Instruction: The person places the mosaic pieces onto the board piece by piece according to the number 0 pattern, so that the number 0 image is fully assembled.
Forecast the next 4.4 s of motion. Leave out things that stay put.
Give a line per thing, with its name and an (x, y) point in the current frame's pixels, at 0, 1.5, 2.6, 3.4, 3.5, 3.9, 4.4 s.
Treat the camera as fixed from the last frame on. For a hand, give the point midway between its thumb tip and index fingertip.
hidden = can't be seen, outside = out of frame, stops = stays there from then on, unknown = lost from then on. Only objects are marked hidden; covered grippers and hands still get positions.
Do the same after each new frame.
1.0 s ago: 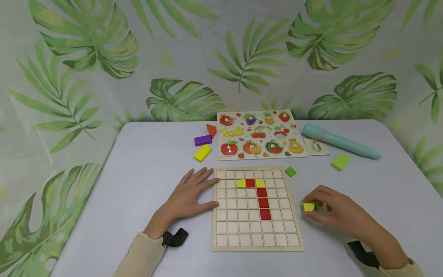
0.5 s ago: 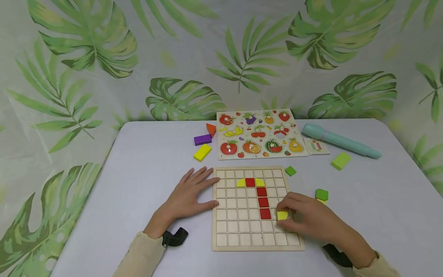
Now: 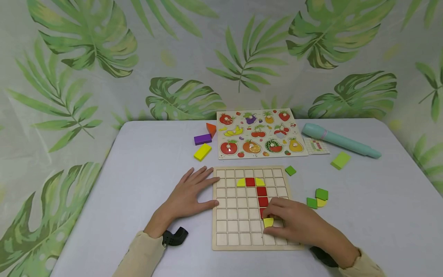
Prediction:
green square mosaic tile: (322, 193) hidden (319, 193) (290, 196) (282, 199) (268, 209) (257, 222)
right hand: (265, 225) (295, 208) (320, 195) (290, 198) (282, 201) (269, 211) (256, 224)

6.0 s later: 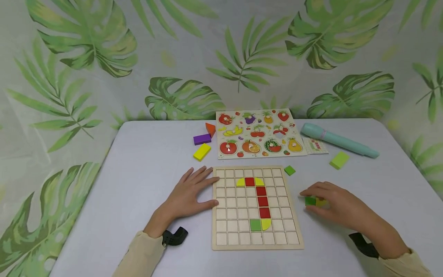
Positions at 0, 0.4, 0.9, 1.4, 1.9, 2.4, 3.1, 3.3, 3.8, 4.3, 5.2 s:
yellow quarter-circle mosaic tile: (320, 202) (320, 202) (324, 205) (324, 209) (310, 204) (282, 204) (252, 217) (247, 220) (244, 224) stops
right hand: (305, 203) (319, 204) (323, 208) (326, 209) (310, 206) (283, 206) (254, 218) (248, 221) (245, 225) (246, 225) (280, 204)

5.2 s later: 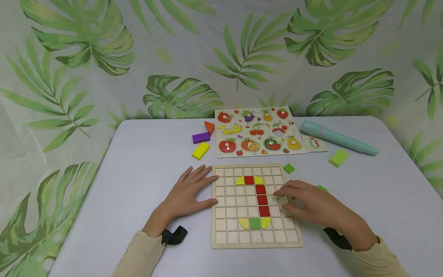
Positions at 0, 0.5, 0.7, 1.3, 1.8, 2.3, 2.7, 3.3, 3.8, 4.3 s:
green square mosaic tile: (309, 200) (309, 200) (310, 199) (304, 199) (281, 199) (259, 204) (248, 209) (243, 212) stops
right hand: (280, 202) (303, 198) (310, 200) (305, 200) (281, 200) (260, 206) (249, 211) (244, 215) (256, 208) (284, 197)

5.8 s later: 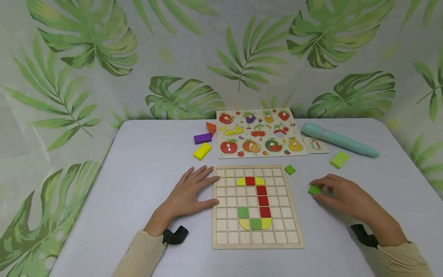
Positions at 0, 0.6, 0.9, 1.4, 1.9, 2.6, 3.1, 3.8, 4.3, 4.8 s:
green square mosaic tile: (314, 189) (287, 182) (272, 180) (249, 194) (243, 202) stops
green square mosaic tile: (290, 170) (290, 170) (290, 170) (290, 170) (290, 170) (290, 170) (290, 169) (291, 169) (290, 168) (277, 170)
right hand: (314, 191) (288, 185) (273, 183) (251, 196) (245, 205) (260, 188) (286, 170) (292, 170) (292, 169) (278, 172)

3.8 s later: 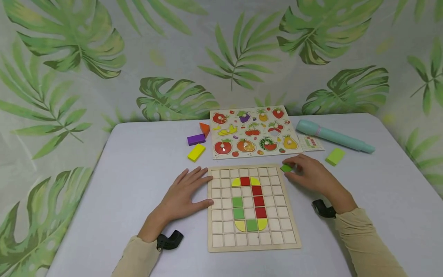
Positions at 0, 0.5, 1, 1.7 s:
green square mosaic tile: (286, 168) (285, 167) (271, 170) (239, 186)
right hand: (287, 169) (287, 167) (273, 172) (243, 187)

